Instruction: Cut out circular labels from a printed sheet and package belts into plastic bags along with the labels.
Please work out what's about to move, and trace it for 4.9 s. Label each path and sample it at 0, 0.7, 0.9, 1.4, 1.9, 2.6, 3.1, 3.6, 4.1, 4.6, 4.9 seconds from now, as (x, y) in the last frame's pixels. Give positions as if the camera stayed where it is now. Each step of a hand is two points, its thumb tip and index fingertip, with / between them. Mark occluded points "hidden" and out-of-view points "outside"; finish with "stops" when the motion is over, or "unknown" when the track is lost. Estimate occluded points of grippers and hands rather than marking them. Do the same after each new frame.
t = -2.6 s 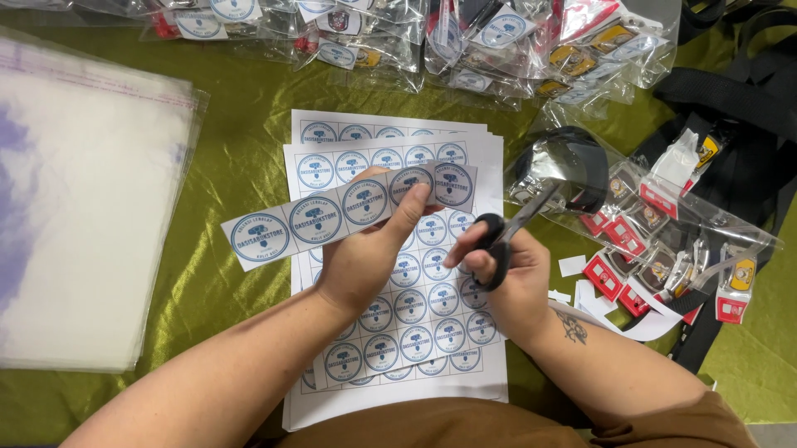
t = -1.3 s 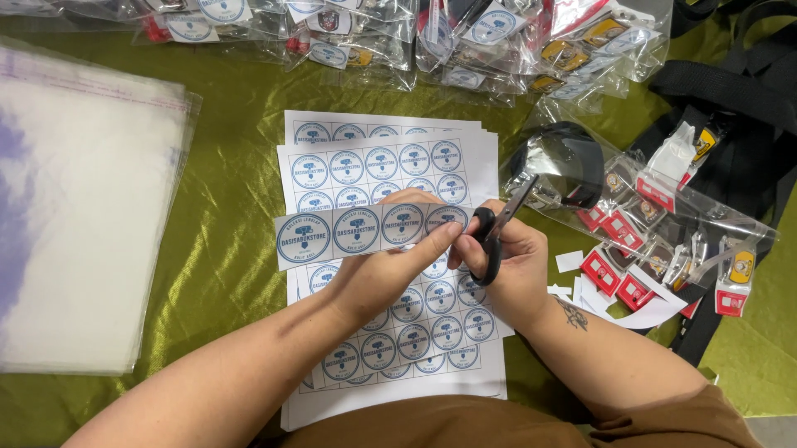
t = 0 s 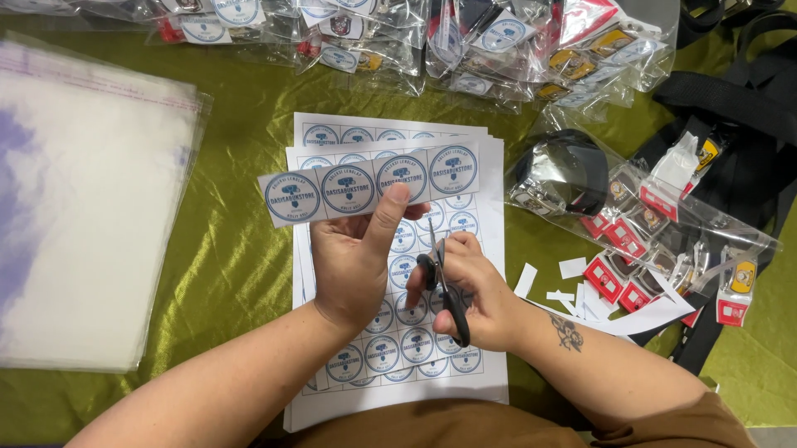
black-handled scissors: (440, 276) (455, 264) (456, 264) (458, 263) (455, 259) (453, 250) (453, 249) (453, 250) (458, 247) stops
strip of round blue labels: (371, 183) (402, 201) (402, 202) (405, 203) (403, 200) (400, 198) (397, 200) (396, 201) (397, 203) (396, 203) (390, 207)
left hand: (401, 197)/(400, 172) (438, 215)/(429, 197) (441, 218)/(431, 203) (444, 215)/(439, 210) (438, 210)/(429, 190) (428, 217)/(418, 185) (429, 218)/(417, 184) (430, 214)/(419, 182) (435, 217)/(418, 180) (437, 216)/(420, 179) (434, 222)/(419, 187)
right hand: (430, 334)/(410, 292) (449, 302)/(416, 269) (449, 299)/(415, 269) (449, 298)/(417, 269) (443, 291)/(420, 270) (437, 279)/(422, 275) (434, 275)/(424, 277) (434, 275)/(426, 283) (439, 274)/(430, 278) stops

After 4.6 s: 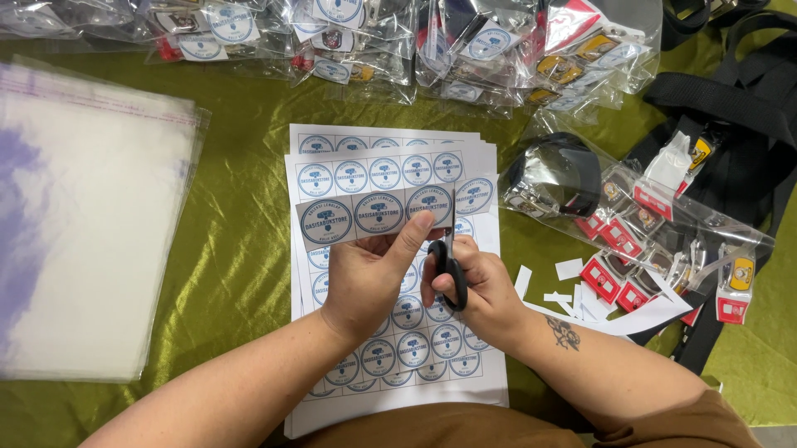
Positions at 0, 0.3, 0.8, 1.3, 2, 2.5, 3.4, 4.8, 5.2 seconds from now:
black-handled scissors: (450, 253) (452, 252) (455, 250) (453, 247) (462, 241) (425, 256) (441, 284) stops
strip of round blue labels: (389, 212) (383, 215) (384, 215) (384, 212) (378, 205) (339, 164) (409, 191) hidden (369, 191)
single cut round blue label: hidden (479, 202) (479, 202) (479, 202) (479, 202) (479, 202) hidden (755, 220) (709, 215)
left hand: (429, 223)/(412, 187) (426, 229)/(412, 195) (426, 231)/(408, 197) (428, 229)/(407, 197) (427, 215)/(399, 182) (395, 164)/(394, 183) (393, 160)/(404, 137) (432, 212)/(432, 187) (458, 210)/(464, 195)
right hand: (432, 279)/(425, 287) (434, 277)/(426, 285) (434, 273)/(428, 285) (432, 265)/(427, 287) (438, 259)/(422, 263) (420, 277)/(427, 258) (454, 209)/(436, 180) (770, 201)/(768, 212) (724, 197)/(731, 200)

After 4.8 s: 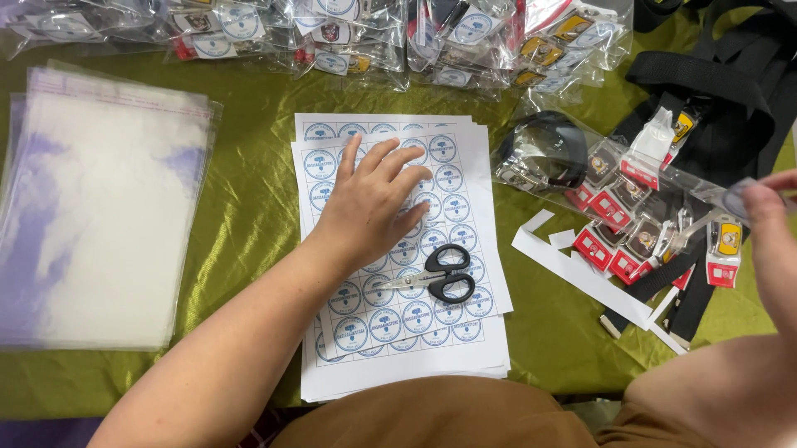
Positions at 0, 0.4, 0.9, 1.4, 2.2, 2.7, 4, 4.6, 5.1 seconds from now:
single cut round blue label: (740, 199) (694, 197) (715, 194) (743, 106) (681, 147) (498, 228) (435, 228) (430, 230) (427, 193)
clear plastic bag with coiled black belt: (568, 162) (568, 162) (573, 155) (594, 164) (436, 152) (437, 179) (427, 179) (433, 184) (415, 130)
left hand: (425, 207)/(424, 183) (448, 203)/(453, 189) (456, 214)/(463, 205) (463, 199)/(466, 185) (373, 127)/(438, 126) (398, 146)/(450, 165) (399, 143)/(449, 169) (403, 142)/(456, 165) (352, 150)/(396, 116)
right hand: (753, 180)/(752, 191) (708, 178)/(715, 181) (732, 180)/(745, 185) (767, 89)/(759, 113) (707, 129)/(710, 134) (515, 229)/(497, 224) (458, 235)/(454, 219) (461, 234)/(458, 210) (541, 180)/(510, 159)

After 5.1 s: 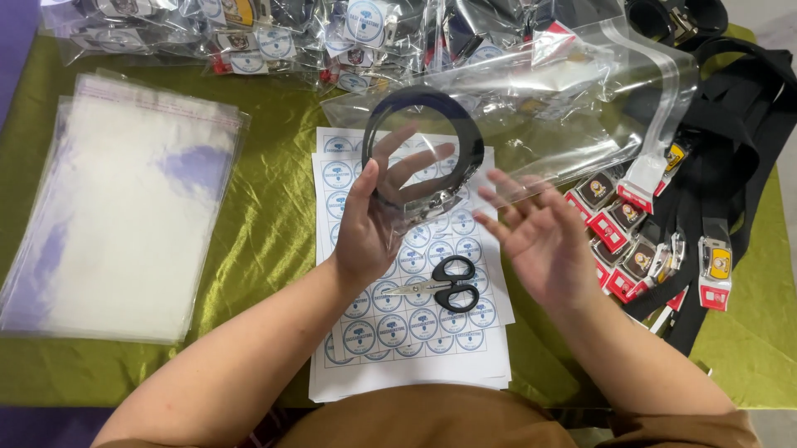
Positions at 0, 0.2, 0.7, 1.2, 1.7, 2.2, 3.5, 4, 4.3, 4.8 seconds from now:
clear plastic bag with coiled black belt: (433, 147) (438, 152) (434, 155) (437, 185) (431, 189) (429, 195) (461, 157) (454, 165) (449, 173) (467, 153)
left hand: (373, 162)/(415, 134) (369, 168)/(419, 133) (354, 172)/(418, 136) (410, 158)/(411, 137) (382, 153)/(385, 154) (383, 153)/(382, 159) (405, 156)/(399, 134) (415, 166)/(418, 156) (412, 170)/(408, 159) (427, 178)/(411, 133)
right hand: (548, 198)/(517, 179) (514, 179)/(513, 185) (515, 176)/(510, 175) (530, 159)/(528, 166) (523, 168)/(523, 167) (534, 176)/(547, 169) (504, 175)/(499, 163) (524, 173)/(487, 176) (470, 197)/(456, 189) (493, 185)/(478, 161)

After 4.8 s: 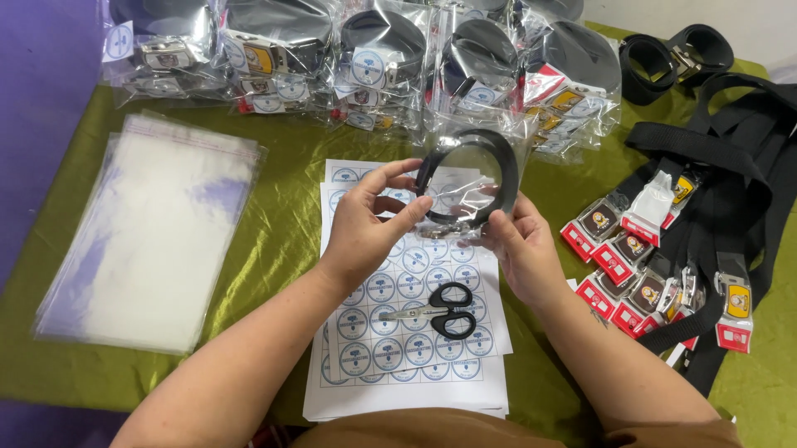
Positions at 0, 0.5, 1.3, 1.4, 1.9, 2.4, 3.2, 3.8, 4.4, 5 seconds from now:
black-handled scissors: (437, 312) (437, 312) (437, 312) (437, 312) (437, 312) (437, 312) (442, 308) (459, 271) (463, 300) (443, 302)
strip of round blue labels: hidden (416, 225) (416, 225) (416, 225) (416, 225) (416, 225) (419, 233) (409, 228) (354, 183) (368, 220)
clear plastic bag with coiled black belt: (468, 180) hidden outside outside outside outside hidden hidden hidden hidden
left hand: (429, 202)/(416, 163) outside outside outside (380, 168)/(377, 129) (404, 244)/(391, 218) (394, 252)/(389, 224) (406, 246)/(403, 229) (412, 216)/(410, 213) (422, 248)/(406, 260)
right hand: (493, 210)/(481, 189) (453, 233)/(441, 220) (451, 230)/(441, 220) (451, 230)/(440, 221) (449, 228)/(440, 215) (455, 236)/(448, 212) (450, 310)/(454, 287) (466, 299)/(459, 280) (474, 350)/(470, 333) (464, 343)/(449, 327)

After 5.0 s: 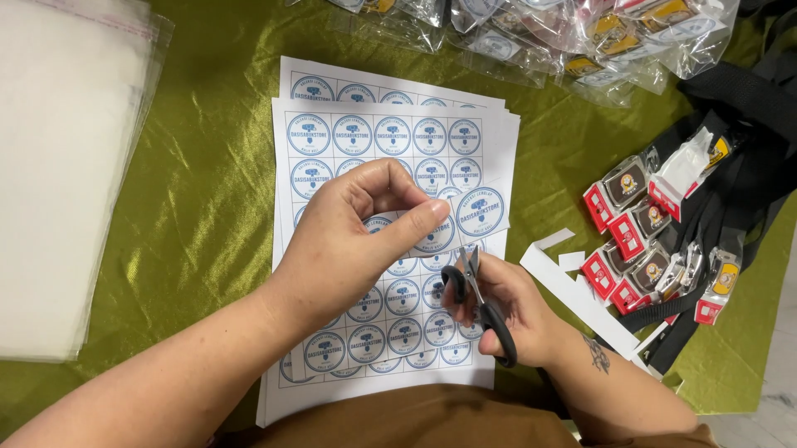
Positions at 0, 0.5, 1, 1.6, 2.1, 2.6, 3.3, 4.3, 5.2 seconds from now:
black-handled scissors: (477, 301) (478, 291) (478, 291) (477, 288) (476, 280) (475, 271) stops
left hand: (444, 209)/(417, 224) (451, 210)/(425, 225) (453, 210)/(429, 223) (454, 211)/(430, 224) (454, 208)/(430, 222) (453, 208)/(431, 219) (453, 206)/(425, 216) (457, 215)/(436, 224) (459, 224)/(439, 230)
right hand: (491, 346)/(450, 297) (490, 334)/(450, 287) (487, 334)/(451, 284) (485, 329)/(451, 291) (480, 324)/(457, 294) (473, 313)/(467, 294) (469, 302)/(476, 292) stops

